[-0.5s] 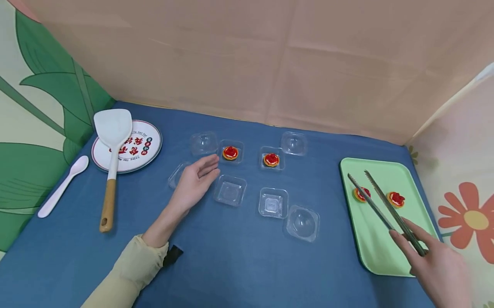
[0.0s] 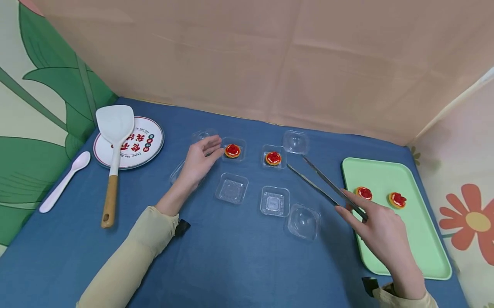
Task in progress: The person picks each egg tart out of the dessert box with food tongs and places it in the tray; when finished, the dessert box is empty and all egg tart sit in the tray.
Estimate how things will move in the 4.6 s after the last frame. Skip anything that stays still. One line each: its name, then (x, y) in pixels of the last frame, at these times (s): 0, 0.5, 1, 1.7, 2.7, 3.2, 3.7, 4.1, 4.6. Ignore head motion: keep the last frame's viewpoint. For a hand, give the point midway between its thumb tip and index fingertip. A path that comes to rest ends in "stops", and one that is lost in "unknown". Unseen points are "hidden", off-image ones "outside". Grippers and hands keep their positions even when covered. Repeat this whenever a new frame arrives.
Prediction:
metal food tongs: (330, 189) (294, 176) (273, 170) (262, 165) (259, 160) stops
right hand: (335, 201) (300, 187) (279, 180) (270, 176) (263, 170) stops

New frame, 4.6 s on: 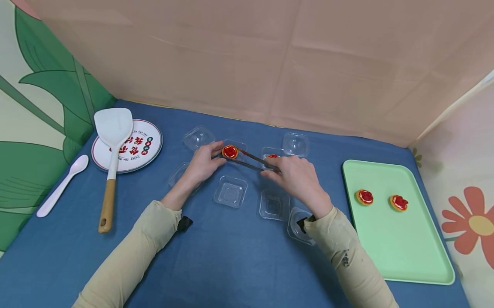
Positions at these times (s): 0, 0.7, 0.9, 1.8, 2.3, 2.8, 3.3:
metal food tongs: (258, 163) (259, 163) (260, 162) (266, 165) (272, 168) (290, 173) (309, 190)
egg tart with red topping: (230, 152) (230, 152) (231, 150) (236, 152) (241, 154) (257, 155) (277, 166)
right hand: (260, 171) (260, 170) (261, 169) (268, 173) (274, 176) (292, 183) (314, 199)

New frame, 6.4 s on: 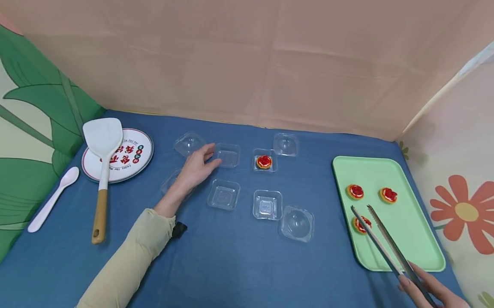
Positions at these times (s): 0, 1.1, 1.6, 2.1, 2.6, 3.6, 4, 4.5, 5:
metal food tongs: (394, 254) (311, 183) (300, 177) (295, 174) (293, 172) stops
left hand: (213, 152) (250, 153) (253, 156) stops
right hand: (400, 265) (316, 192) (304, 186) (299, 181) (297, 180) (296, 179) stops

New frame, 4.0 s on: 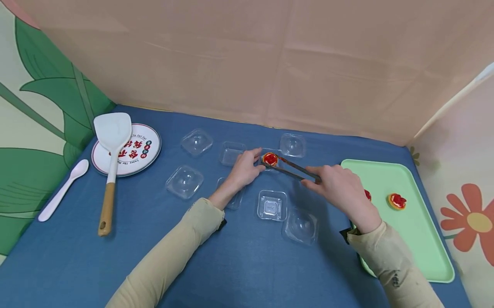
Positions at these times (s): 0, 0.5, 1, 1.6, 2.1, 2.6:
metal food tongs: (296, 171) (297, 172) (298, 173) (300, 174) (307, 178) (323, 186)
egg tart with red topping: (270, 159) (270, 159) (270, 159) (271, 159) (277, 161) (290, 164)
right hand: (301, 179) (299, 180) (299, 180) (302, 181) (310, 185) (324, 193)

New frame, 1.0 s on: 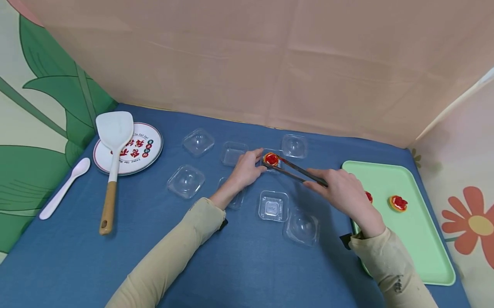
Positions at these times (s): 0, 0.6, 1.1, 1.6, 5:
metal food tongs: (299, 174) (302, 175) (309, 179) (325, 187) (409, 258)
egg tart with red topping: (272, 160) (273, 160) (279, 161) (292, 164) (405, 238)
right hand: (301, 181) (303, 182) (311, 186) (326, 194) (417, 271)

